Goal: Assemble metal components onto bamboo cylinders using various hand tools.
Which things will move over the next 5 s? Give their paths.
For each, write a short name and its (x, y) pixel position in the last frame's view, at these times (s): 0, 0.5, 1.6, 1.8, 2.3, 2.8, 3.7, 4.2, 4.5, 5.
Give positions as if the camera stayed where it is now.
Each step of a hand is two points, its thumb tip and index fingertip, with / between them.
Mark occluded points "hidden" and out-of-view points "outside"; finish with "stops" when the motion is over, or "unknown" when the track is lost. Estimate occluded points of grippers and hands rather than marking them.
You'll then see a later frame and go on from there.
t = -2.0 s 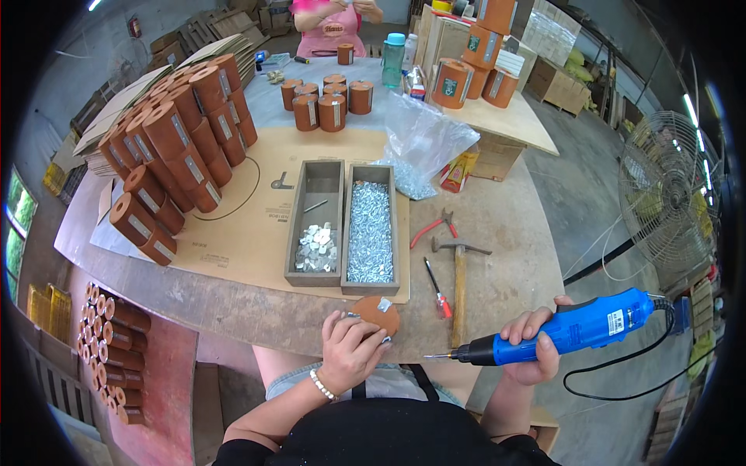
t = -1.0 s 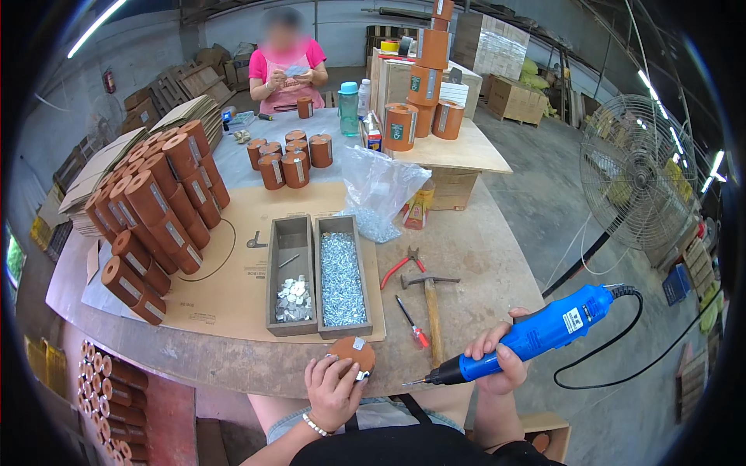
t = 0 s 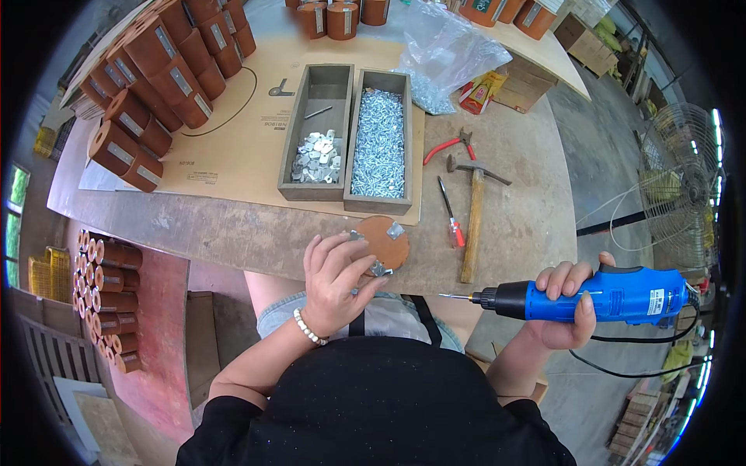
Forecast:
blue electric screwdriver: (583, 298) hidden (463, 262) (453, 260) (425, 262) (423, 262) (381, 256) (367, 254) (458, 233) (569, 236)

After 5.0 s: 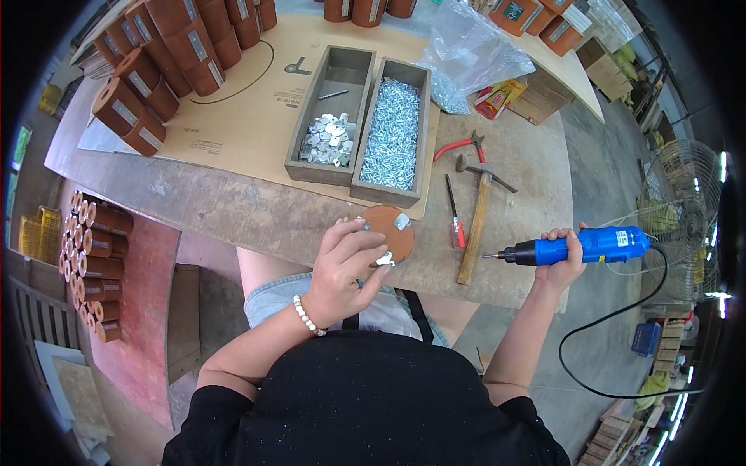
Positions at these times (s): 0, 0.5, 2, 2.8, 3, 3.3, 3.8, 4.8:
brown bamboo cylinder with metal strips: (388, 233) (383, 237) (381, 237) (381, 236) (383, 238) (383, 240) (368, 239) (385, 233)
blue electric screwdriver: (574, 247) (527, 227) (518, 190) stops
red-handled screwdriver: (455, 214) (455, 214) (456, 210) (412, 222) (389, 220) (375, 220) (348, 220) (334, 202)
left hand: (382, 267)/(382, 253) (378, 269)/(346, 212) (382, 270)/(350, 228) (378, 271)/(374, 199) (383, 277)/(372, 207) (385, 277)/(371, 208) (381, 274)/(369, 200) (356, 245)/(354, 223)
right hand: (571, 233)/(582, 219) (520, 217)/(524, 217) (452, 232)/(466, 223) (485, 180)/(464, 198) (461, 174)/(441, 207) (438, 183)/(426, 211) (402, 212)/(389, 235) (400, 166)/(386, 149)

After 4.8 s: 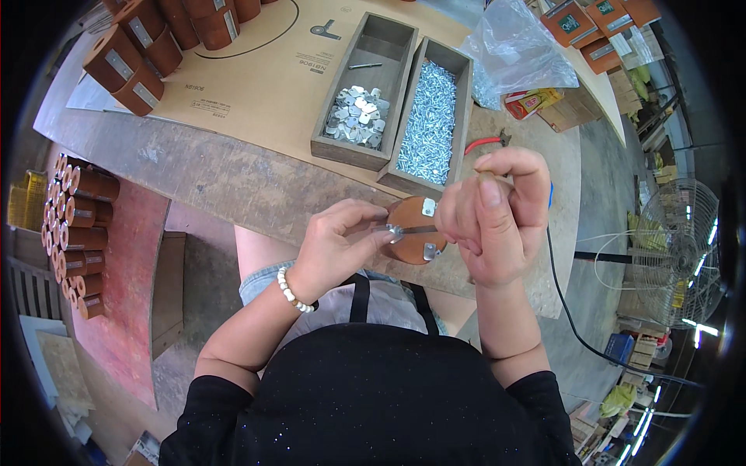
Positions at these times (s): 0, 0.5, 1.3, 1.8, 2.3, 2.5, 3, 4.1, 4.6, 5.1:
brown bamboo cylinder with metal strips: (416, 230) (414, 231) (420, 230) (419, 230) (426, 245) (420, 246) (408, 220) stops
red-handled screwdriver: (445, 227) (416, 200) (533, 212) (578, 272) (573, 276) (547, 227) (492, 214) stops
wooden-handled hammer: (505, 220) (505, 220) (505, 220) (505, 220) (505, 220) (505, 220) (494, 218) (492, 258) (492, 256) (471, 249)
left hand: (383, 239)/(382, 214) (416, 272)/(408, 194) (404, 249)/(407, 201) (423, 257)/(403, 185) (410, 289)/(439, 216) (410, 277)/(419, 205) (408, 253)/(422, 203) (411, 247)/(400, 170) (413, 244)/(401, 169) (411, 245)/(407, 177)
right hand: (493, 183)/(481, 159) (484, 200)/(484, 172) (580, 213)/(586, 192) (608, 260)/(623, 244) (596, 266)/(606, 253) (549, 217)/(561, 210) (495, 218)/(513, 213) (483, 295)/(507, 250) (482, 289)/(505, 247) (467, 290)/(482, 247)

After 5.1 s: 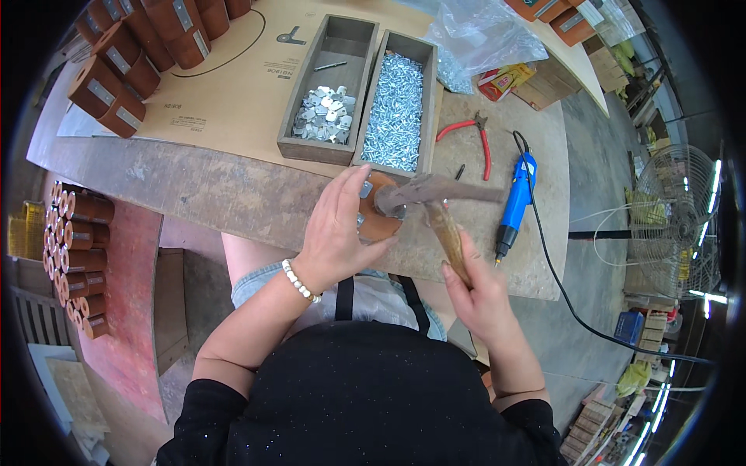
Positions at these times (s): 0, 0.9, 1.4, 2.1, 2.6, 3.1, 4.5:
brown bamboo cylinder with metal strips: (379, 207) (386, 207) (388, 205) (388, 205) (390, 201) (389, 200) (358, 194)
wooden-handled hammer: (446, 231) (471, 207) stops
left hand: (386, 234)/(369, 164) (384, 239)/(381, 180) (388, 245)/(397, 196) (382, 233)/(382, 201) (395, 219)/(385, 205) (392, 222)/(391, 190) (357, 243)/(330, 172)
right hand: (446, 273)/(457, 227) (417, 237)/(421, 197) (407, 252)/(416, 211) (416, 248)/(418, 222) (411, 250)/(410, 230) (410, 246)/(408, 231) (412, 247)/(408, 241)

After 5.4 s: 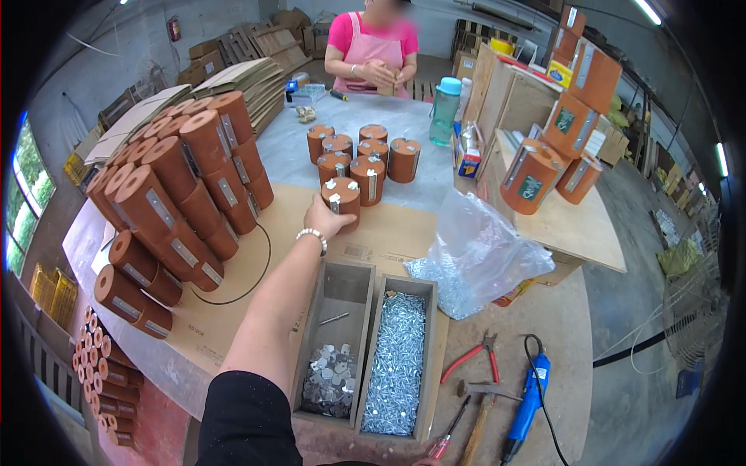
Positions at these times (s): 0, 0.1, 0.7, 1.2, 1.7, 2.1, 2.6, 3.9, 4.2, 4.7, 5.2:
brown bamboo cylinder with metal strips: (342, 203) (338, 193) (350, 169) stops
brown bamboo cylinder with metal strips: (121, 294) (121, 294) (121, 294) (110, 295) (122, 302) (317, 461) outside outside stops
blue electric screwdriver: (528, 405) (528, 405) (528, 405) (528, 405) (528, 405) (528, 405) (528, 405) (586, 446) outside outside outside
left hand: (352, 217)/(324, 198) (350, 208)/(321, 189) (337, 183)/(326, 169) (152, 289)/(109, 287) (114, 313)/(105, 309) (271, 435)/(305, 424) (342, 442)/(341, 427) (381, 397)/(385, 388) (386, 391)/(388, 383) (401, 417)/(403, 414) (369, 463)/(381, 463)
right hand: outside/(411, 465) (411, 461)/(410, 459) (423, 447)/(422, 444) (421, 462)/(419, 460) (424, 458)/(421, 457) outside outside/(393, 438) (569, 460)/(585, 412) outside/(623, 447) unknown

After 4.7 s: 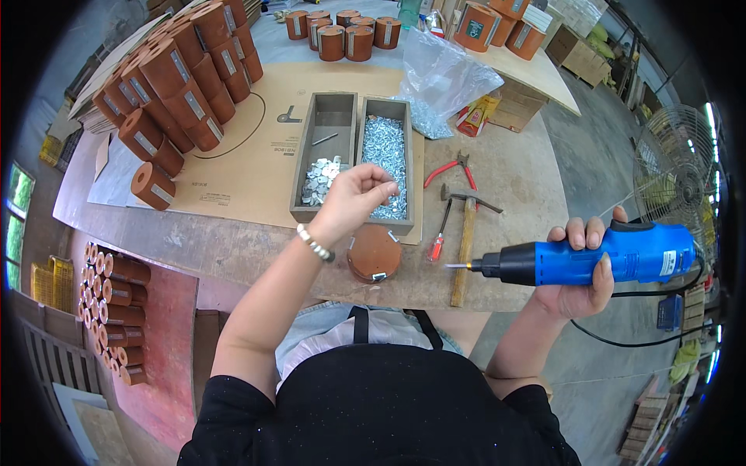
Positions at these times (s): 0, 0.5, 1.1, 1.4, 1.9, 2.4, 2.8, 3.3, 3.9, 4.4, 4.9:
blue electric screwdriver: (589, 259) (539, 271) (539, 296) (538, 297) (531, 281) (559, 288) (566, 293) (564, 299) (557, 296) (529, 290) (501, 275)
small silver screw: hidden (386, 225) (389, 239) (398, 251) (390, 249) (411, 237) (423, 236) (421, 242) (414, 247) (388, 259) (367, 259)
small flat metal clip: hidden hidden hidden hidden hidden hidden hidden (328, 168) (380, 275) stops
left hand: (392, 192)/(393, 191) (369, 218)/(380, 221) (377, 234)/(382, 234) (383, 245)/(386, 245) (373, 235)/(378, 232) (316, 170)/(321, 169) (315, 177)/(320, 172) (324, 167)/(327, 166) (364, 279)/(372, 270) (376, 287)/(375, 265) (378, 287)/(377, 266)
right hand: (600, 264)/(619, 200) (548, 276)/(597, 211) (530, 321)/(601, 234) (538, 329)/(613, 228) (547, 306)/(598, 230) (588, 302)/(626, 235) (589, 314)/(632, 249) (589, 320)/(632, 252) (578, 314)/(618, 248) (536, 306)/(580, 233) (462, 285)/(517, 209)

